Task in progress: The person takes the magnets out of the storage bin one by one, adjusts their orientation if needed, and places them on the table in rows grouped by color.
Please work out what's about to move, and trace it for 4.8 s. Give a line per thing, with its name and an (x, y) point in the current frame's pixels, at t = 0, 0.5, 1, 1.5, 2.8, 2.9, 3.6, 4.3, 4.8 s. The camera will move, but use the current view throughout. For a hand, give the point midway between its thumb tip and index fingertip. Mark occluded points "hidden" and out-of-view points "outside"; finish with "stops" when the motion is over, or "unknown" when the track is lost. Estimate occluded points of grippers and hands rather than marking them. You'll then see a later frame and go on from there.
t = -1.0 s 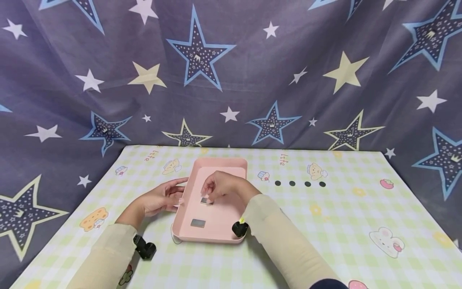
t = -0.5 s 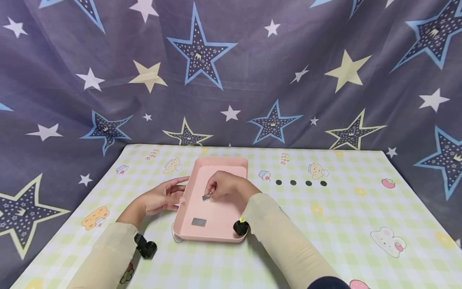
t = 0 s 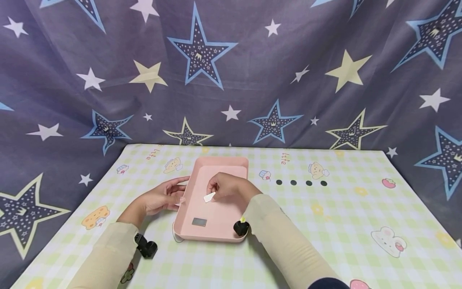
rectangular silver magnet: (209, 197) (209, 197) (209, 198) (208, 191) (225, 185) (227, 185) (241, 190) (258, 191) (271, 195)
right hand: (206, 198) (205, 197) (206, 197) (206, 191) (223, 186) (224, 186) (238, 190) (253, 190) (266, 193)

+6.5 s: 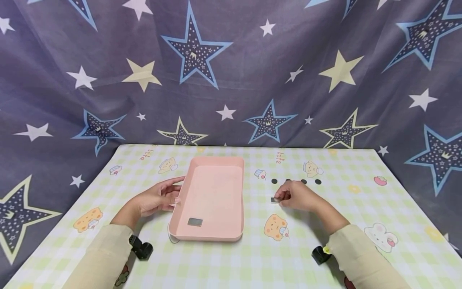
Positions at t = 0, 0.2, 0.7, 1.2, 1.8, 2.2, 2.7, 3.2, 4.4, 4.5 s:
right hand: (272, 201) (272, 201) (268, 195) (261, 188) (247, 185) (237, 182) (225, 183) (213, 182) (189, 197) (189, 200)

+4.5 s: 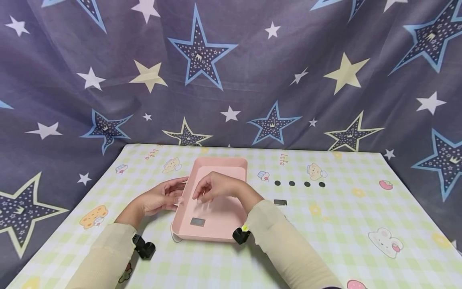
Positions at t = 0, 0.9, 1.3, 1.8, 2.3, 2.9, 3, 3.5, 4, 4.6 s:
rectangular silver magnet: (198, 222) (197, 222) (199, 224) (200, 221) (203, 211) (203, 210) (204, 209) (205, 206) (207, 200) (216, 198)
right hand: (193, 200) (193, 219) (195, 219) (195, 217) (196, 210) (199, 210) (199, 209) (199, 202) (201, 195) (207, 194)

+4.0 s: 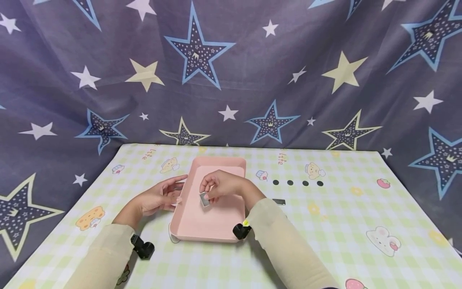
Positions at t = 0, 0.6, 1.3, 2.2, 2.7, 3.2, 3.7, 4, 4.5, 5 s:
rectangular silver magnet: (205, 200) (214, 198) (228, 199) (254, 194) (279, 186) (296, 186) (308, 194) (307, 200) (309, 202) (310, 202)
right hand: (199, 196) (205, 194) (222, 194) (248, 190) (273, 185) (289, 186) (296, 193) (300, 197) (302, 199) (303, 201)

